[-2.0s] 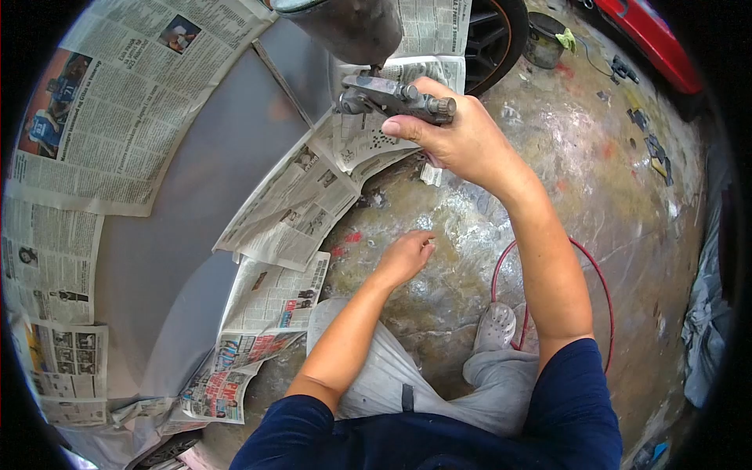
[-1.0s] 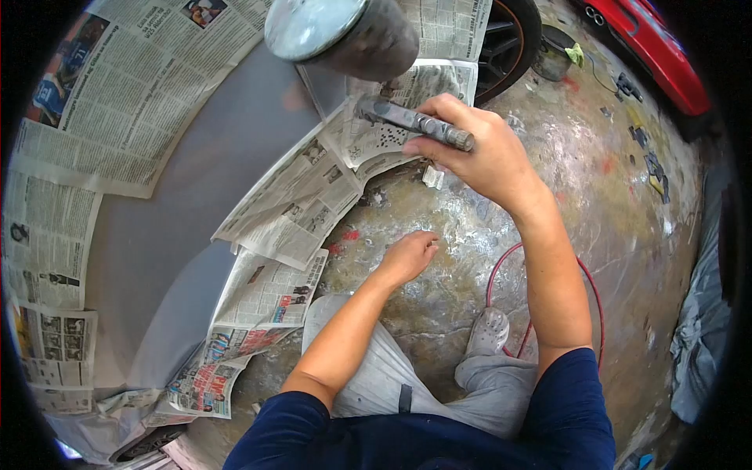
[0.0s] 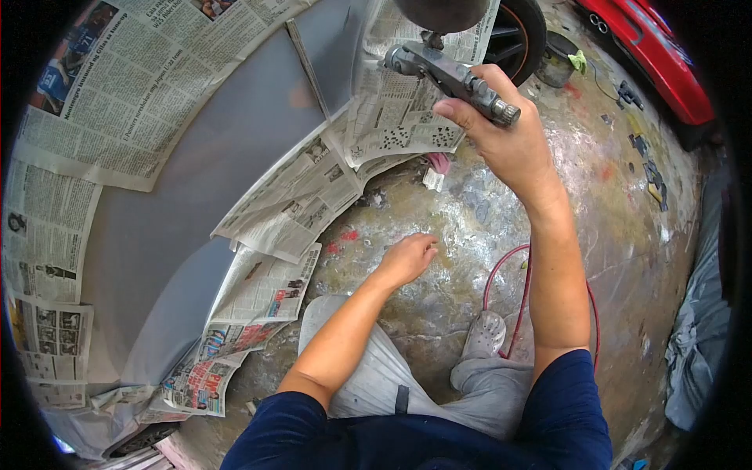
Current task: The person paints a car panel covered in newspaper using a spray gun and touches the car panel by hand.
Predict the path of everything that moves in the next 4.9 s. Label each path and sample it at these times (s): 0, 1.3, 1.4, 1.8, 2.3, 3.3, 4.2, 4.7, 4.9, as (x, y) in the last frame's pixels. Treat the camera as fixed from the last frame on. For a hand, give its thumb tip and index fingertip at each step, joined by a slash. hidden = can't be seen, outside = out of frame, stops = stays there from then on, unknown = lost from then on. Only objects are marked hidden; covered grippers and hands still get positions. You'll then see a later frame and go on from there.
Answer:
grey metal spray gun with paint cup: (437, 56) (402, 89) (397, 96) (352, 111) (317, 123) (358, 113) (361, 114) (379, 106) (376, 106)
right hand: (436, 110)/(457, 88) (413, 155)/(428, 123) (409, 162)/(426, 129) (354, 200)/(369, 149) (312, 201)/(332, 160) (307, 221)/(324, 183) (308, 217)/(331, 182) (335, 194)/(363, 173) (329, 201)/(356, 175)

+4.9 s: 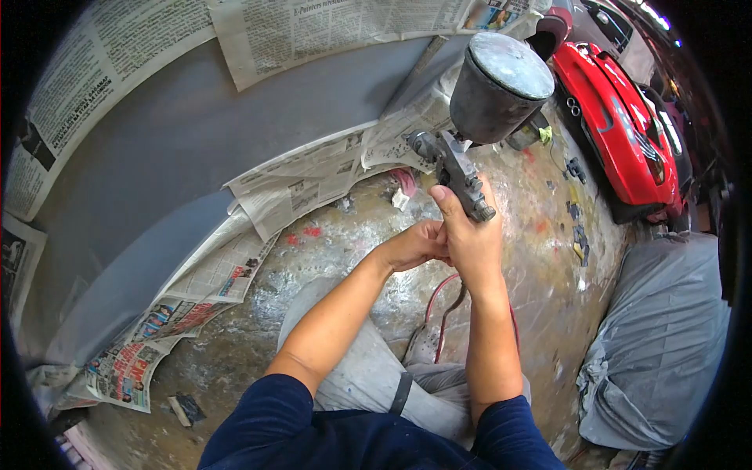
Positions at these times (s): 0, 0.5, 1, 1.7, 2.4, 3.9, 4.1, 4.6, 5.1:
grey metal spray gun with paint cup: (472, 136) (490, 131) (471, 128) (582, 308) (677, 400) (650, 205) (636, 198) (622, 191) (624, 189)
left hand: (455, 243)/(460, 241) (456, 240)/(465, 235) (462, 235)/(466, 227) (436, 413)/(427, 402) (644, 343)/(593, 334) (566, 63)/(559, 60) unknown
right hand: (435, 191)/(452, 179) (448, 180)/(471, 162) (451, 186)/(468, 166) (587, 369)/(594, 320) unknown

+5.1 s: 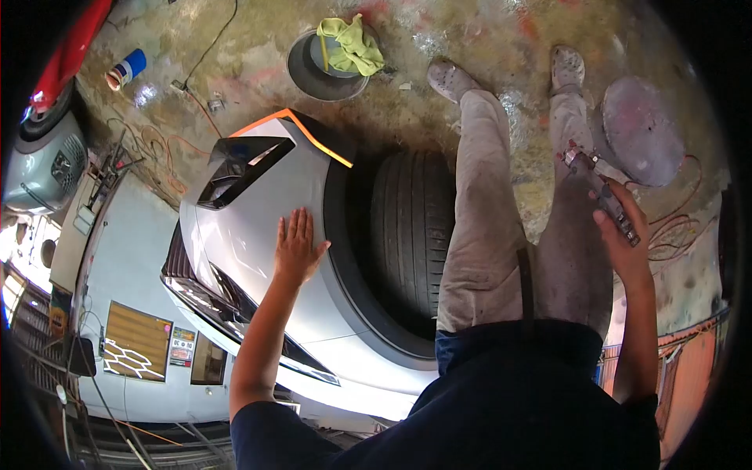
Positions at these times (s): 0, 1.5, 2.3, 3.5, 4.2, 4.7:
grey metal spray gun with paint cup: (617, 167) (649, 249) hidden (582, 306) (539, 205) (542, 207)
left hand: (327, 241)/(308, 211) (342, 249)/(298, 218) (575, 311)/(573, 286) (660, 300)/(665, 277) (649, 265)/(640, 251) (649, 265)/(639, 254)
right hand: (598, 214)/(603, 183) (626, 336)/(649, 295) unknown

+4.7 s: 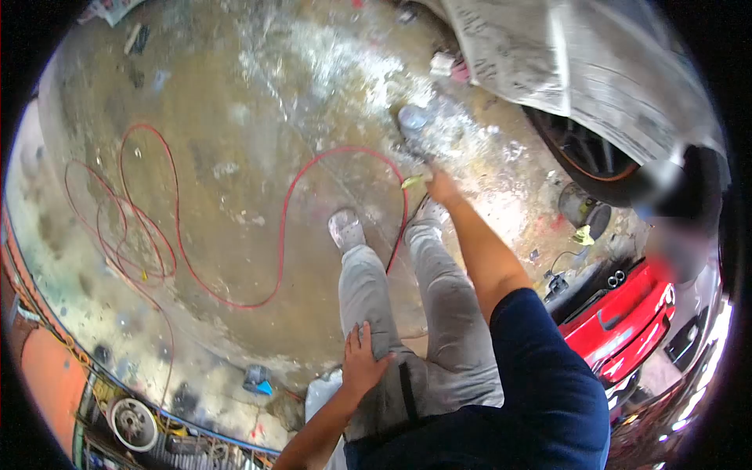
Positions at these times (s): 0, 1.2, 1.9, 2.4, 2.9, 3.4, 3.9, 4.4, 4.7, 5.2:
left hand: (393, 356)/(363, 323) (462, 385)/(438, 365) (609, 424)/(609, 410) unknown
right hand: (426, 182)/(428, 165) (414, 426)/(415, 417) (512, 404)/(509, 400) (525, 391)/(520, 388) unknown

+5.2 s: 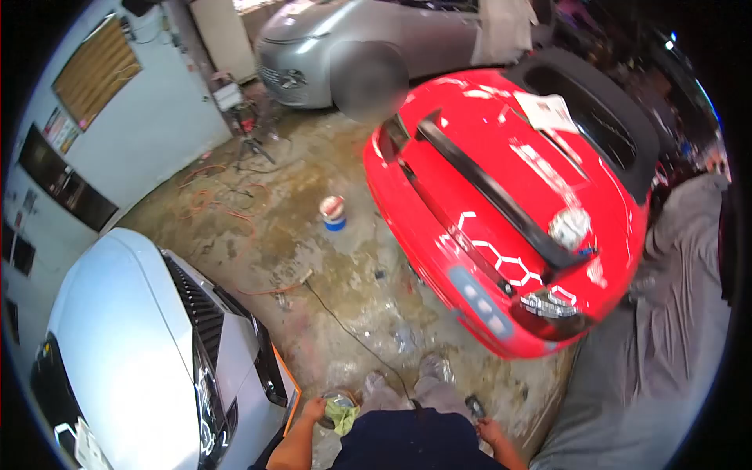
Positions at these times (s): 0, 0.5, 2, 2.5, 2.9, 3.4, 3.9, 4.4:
left hand: (328, 399)/(326, 403) (364, 414)/(362, 415) (370, 418)/(370, 420) (322, 398)/(333, 401) (336, 404)/(349, 388) (365, 350)/(369, 345) (396, 335)/(385, 324) (433, 338)/(428, 330)
right hand: (478, 424)/(477, 422) (476, 341)/(476, 336) (439, 327)/(443, 327) (359, 303)/(365, 302) (314, 289)/(319, 287) (265, 295)/(268, 291) (288, 348)/(283, 341) (309, 357)/(306, 356)

